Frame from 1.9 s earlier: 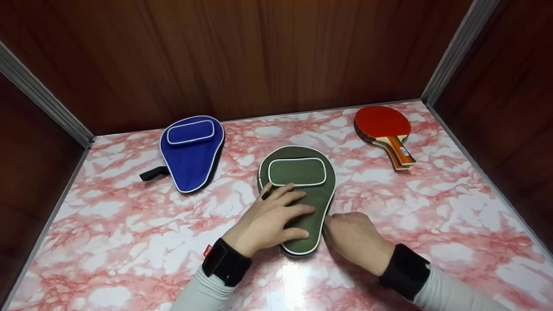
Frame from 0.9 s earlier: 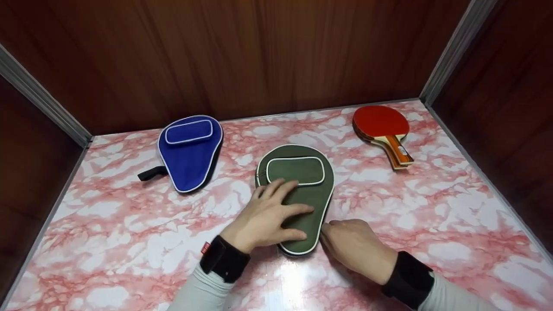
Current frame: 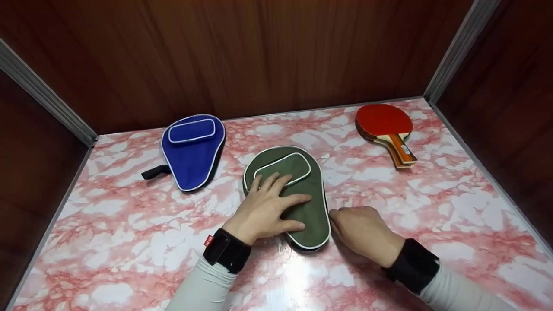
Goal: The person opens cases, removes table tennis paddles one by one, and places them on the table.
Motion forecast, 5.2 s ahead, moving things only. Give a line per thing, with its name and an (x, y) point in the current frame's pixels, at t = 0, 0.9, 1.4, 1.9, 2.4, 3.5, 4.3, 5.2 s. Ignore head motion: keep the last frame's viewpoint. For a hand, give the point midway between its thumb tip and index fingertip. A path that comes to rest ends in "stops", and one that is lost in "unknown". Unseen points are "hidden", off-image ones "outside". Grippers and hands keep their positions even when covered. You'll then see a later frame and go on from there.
green paddle case: (290, 194) (289, 194) (289, 195) (289, 195) (289, 195) (280, 197) (278, 189) (277, 182)
left hand: (311, 209) (311, 208) (312, 208) (312, 208) (311, 208) (313, 200) (296, 196) (286, 184)
right hand: (338, 221) (341, 244) (335, 258) (320, 264) (309, 262) (340, 230) (343, 201) (322, 196)

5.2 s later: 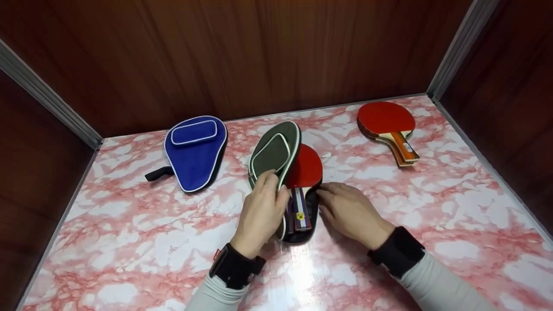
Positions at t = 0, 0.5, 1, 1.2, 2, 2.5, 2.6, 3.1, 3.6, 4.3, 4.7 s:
green paddle case: (278, 181) (270, 185) (262, 185) (260, 186) (261, 189) (260, 193) (260, 193) stops
red paddle with purple striped handle: (303, 177) (303, 177) (303, 177) (303, 177) (298, 172) (296, 174) (296, 174) (308, 158) (324, 140) stops
left hand: (287, 184) (268, 191) (249, 189) (252, 189) (257, 199) (253, 209) stops
right hand: (323, 195) (324, 194) (323, 194) (319, 192) (314, 205) (316, 204) (319, 202) (332, 187) (342, 167) (344, 162) (340, 157)

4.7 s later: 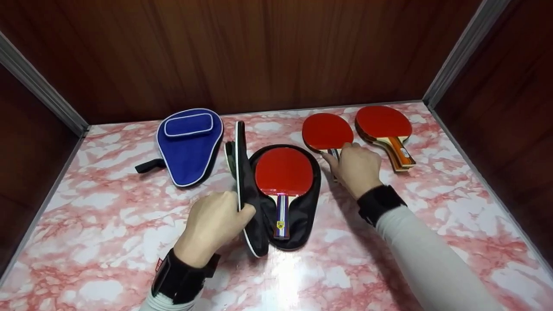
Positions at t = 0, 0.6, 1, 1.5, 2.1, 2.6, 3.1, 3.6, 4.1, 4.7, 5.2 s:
green paddle case: (258, 196) (258, 196) (258, 196) (259, 197) (262, 198) (271, 196) (272, 196) (271, 195) (279, 191) (284, 189) (285, 193)
red paddle with purple striped handle: (283, 182) (283, 182) (287, 182) (286, 182) (287, 180) (317, 146) (332, 136) stops
left hand: (246, 209) (248, 209) (248, 208) (248, 210) (248, 210) (249, 210) (250, 210) (252, 207) (276, 200) (300, 202) (310, 222)
right hand: (338, 159) (290, 213) (286, 217) (295, 216) (306, 207) (329, 178) (340, 163) (342, 163) (343, 165) (346, 166) (347, 164)

